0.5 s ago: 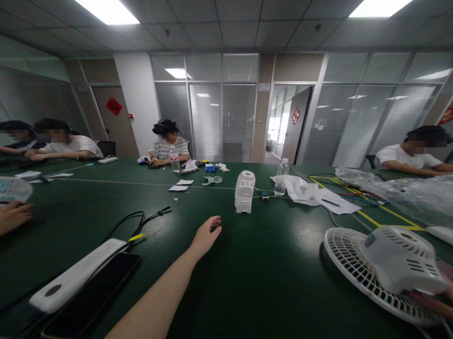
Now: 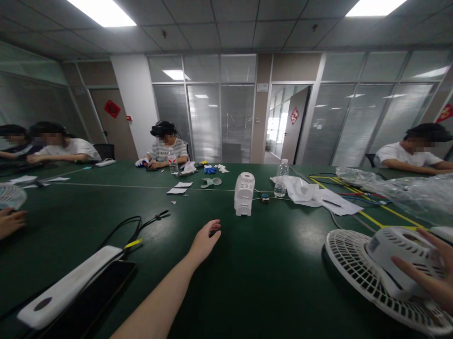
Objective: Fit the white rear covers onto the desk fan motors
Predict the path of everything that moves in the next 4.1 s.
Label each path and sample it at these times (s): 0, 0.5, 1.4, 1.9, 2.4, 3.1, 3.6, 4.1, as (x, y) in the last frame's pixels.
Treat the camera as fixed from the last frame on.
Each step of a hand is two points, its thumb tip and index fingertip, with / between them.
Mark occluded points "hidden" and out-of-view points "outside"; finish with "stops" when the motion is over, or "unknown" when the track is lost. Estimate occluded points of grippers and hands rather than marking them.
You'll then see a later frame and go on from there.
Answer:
white desk fan with grille and motor: (388, 275) (388, 275) (388, 275) hidden hidden (247, 244) stops
white vented rear motor cover: hidden (400, 227) (320, 210) (319, 214) stops
white vented rear motor cover: (245, 187) (245, 187) (245, 187) (245, 187) (245, 187) (245, 187) (242, 186) (256, 181)
left hand: (219, 230)/(220, 220) (219, 230)/(220, 220) (219, 230)/(220, 221) (219, 231)/(221, 221) (221, 232)/(223, 222) (239, 261)/(233, 217) (237, 254)/(234, 217) (240, 255)/(234, 217)

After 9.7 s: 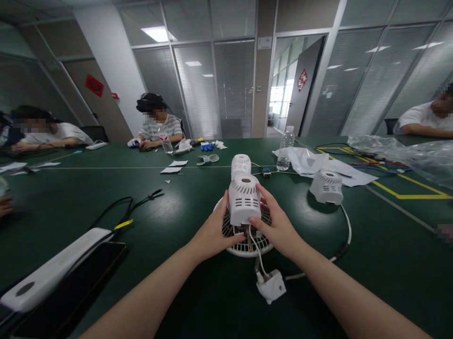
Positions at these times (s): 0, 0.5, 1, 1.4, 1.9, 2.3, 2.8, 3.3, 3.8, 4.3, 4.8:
white vented rear motor cover: (245, 199) (245, 201) (245, 199) (245, 198) (243, 200) (245, 201) (242, 209) (245, 208) stops
left hand: (244, 238)/(226, 190) (242, 240)/(223, 190) (244, 240)/(224, 190) (244, 240)/(225, 190) (243, 239)/(224, 189) (243, 240)/(228, 191) (242, 240)/(229, 191) (243, 240)/(229, 192) (240, 233)/(228, 191) (241, 233)/(234, 195) (239, 229)/(232, 195)
right hand: (250, 217)/(256, 185) (251, 219)/(257, 186) (247, 226)/(259, 184) (248, 219)/(257, 185) (253, 218)/(256, 189) (255, 218)/(260, 185) (254, 231)/(256, 189) (257, 231)/(258, 187) (255, 235)/(259, 186) (254, 233)/(259, 185) (256, 231)/(260, 184)

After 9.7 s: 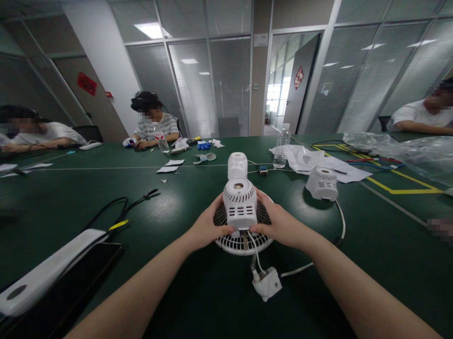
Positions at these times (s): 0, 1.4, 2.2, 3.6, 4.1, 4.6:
white desk fan with grille and motor: (243, 228) (243, 229) (245, 223) hidden (376, 239) (376, 239)
white vented rear motor cover: (240, 203) (241, 205) (255, 204) hidden (404, 218) (401, 149)
left hand: (234, 227)/(229, 193) (235, 233)/(224, 190) (208, 204)/(209, 194) (211, 206)/(213, 197) stops
right hand: (251, 228)/(250, 187) (252, 236)/(258, 184) (261, 234)/(256, 198) unknown

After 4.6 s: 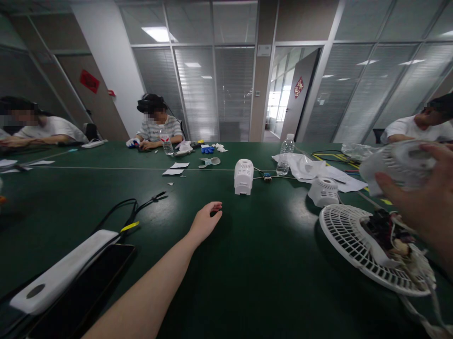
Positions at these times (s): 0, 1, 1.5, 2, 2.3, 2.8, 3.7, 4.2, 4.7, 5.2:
white desk fan with grille and motor: (377, 247) (377, 247) (380, 245) (316, 231) (273, 222) (250, 224) (250, 224) (251, 225) (254, 226) (256, 226)
white vented rear motor cover: (398, 168) (331, 186) stops
white vented rear motor cover: (243, 175) (243, 175) (243, 175) (243, 175) (243, 175) (243, 175) (246, 174) (250, 174) (258, 163) (259, 194)
left hand: (221, 211)/(222, 203) (221, 211)/(223, 203) (222, 212)/(224, 204) (224, 211)/(225, 204) (233, 219)/(232, 201) (240, 237)/(237, 204) (241, 241)/(237, 205) (243, 243)/(238, 206) (246, 247)/(241, 208) (251, 242)/(241, 205)
right hand: (365, 172)/(412, 137) (334, 173)/(343, 160) (416, 245)/(404, 228) (316, 233)/(322, 214) (281, 237)/(281, 213) (266, 212)/(259, 207) (249, 177)/(250, 161) (254, 176)/(256, 161) (262, 172)/(268, 154) (268, 208)/(275, 181)

